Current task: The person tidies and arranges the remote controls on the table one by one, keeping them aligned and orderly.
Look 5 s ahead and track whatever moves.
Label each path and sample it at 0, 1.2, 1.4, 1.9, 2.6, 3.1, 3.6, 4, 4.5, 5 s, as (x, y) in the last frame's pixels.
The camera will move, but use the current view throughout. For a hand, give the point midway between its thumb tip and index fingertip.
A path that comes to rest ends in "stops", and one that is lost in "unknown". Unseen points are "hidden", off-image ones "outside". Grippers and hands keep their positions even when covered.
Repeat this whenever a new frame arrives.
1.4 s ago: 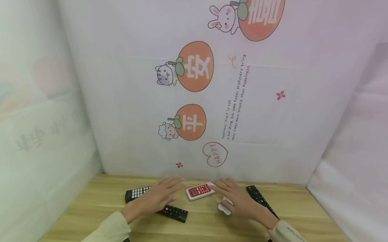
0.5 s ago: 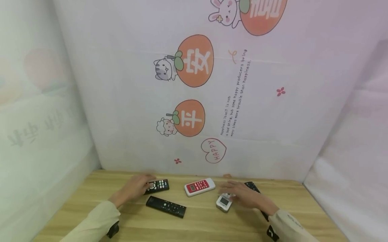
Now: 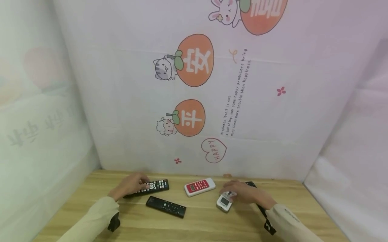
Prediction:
white remote with gray screen: (228, 198) (230, 201) (228, 202) (225, 210) (224, 222) (224, 224) (225, 219) stops
right hand: (229, 197) (231, 195) (232, 197) (231, 204) (229, 213) (230, 215) (230, 209) (230, 211) (233, 206) (243, 193)

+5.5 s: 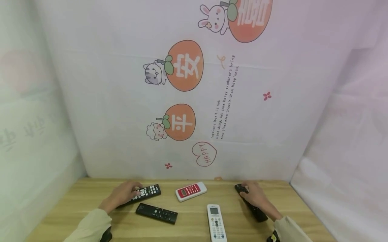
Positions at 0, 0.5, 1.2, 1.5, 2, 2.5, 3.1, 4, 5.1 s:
long black remote: (250, 202) (251, 202) (250, 202) (250, 202) (249, 202) (246, 202) (241, 203) (235, 214) (235, 225)
right hand: (245, 189) (248, 188) (249, 190) (250, 191) (251, 191) (248, 191) (244, 190) (236, 198) (240, 211)

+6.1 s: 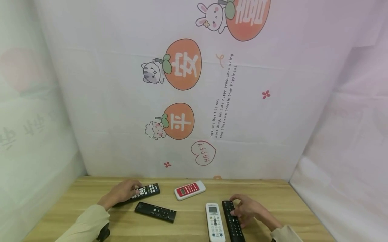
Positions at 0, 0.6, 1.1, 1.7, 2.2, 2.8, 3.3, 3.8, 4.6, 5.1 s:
red and white remote: (190, 190) (190, 190) (190, 190) (190, 190) (189, 189) (181, 186) (183, 197) (192, 201) (187, 205) (189, 214)
left hand: (145, 190) (154, 184) (171, 185) (183, 193) (182, 193) (185, 172) (185, 179) (189, 185) (189, 186) (194, 195)

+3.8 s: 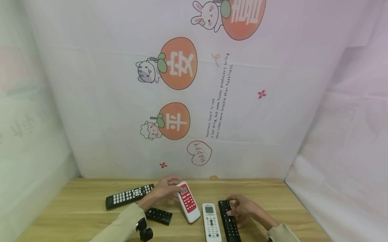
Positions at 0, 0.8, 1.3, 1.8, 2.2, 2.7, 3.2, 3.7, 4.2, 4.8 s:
red and white remote: (189, 202) (183, 206) (185, 215) (186, 219) (188, 223) stops
left hand: (185, 186) (185, 186) (190, 195) (191, 200) (191, 204) (191, 204) (191, 205) (191, 205) (190, 204) (183, 196)

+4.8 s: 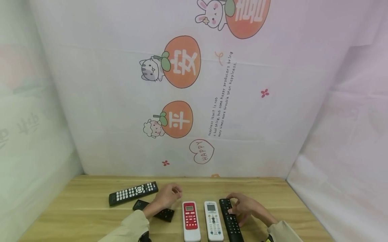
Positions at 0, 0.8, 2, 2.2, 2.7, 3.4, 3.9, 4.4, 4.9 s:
slim black remote: (155, 212) (155, 212) (152, 212) (151, 213) (151, 211) (161, 208) (168, 212) (170, 218) (169, 219)
left hand: (186, 194) (171, 189) (160, 212) (160, 212) (159, 206) (164, 198) (169, 200) (170, 206) (170, 208)

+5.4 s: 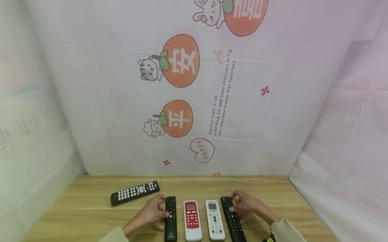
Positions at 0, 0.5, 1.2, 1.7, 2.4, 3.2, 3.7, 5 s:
left hand: (171, 208) (171, 208) (168, 201) (160, 191) (151, 183) (142, 186) (142, 193) (143, 181)

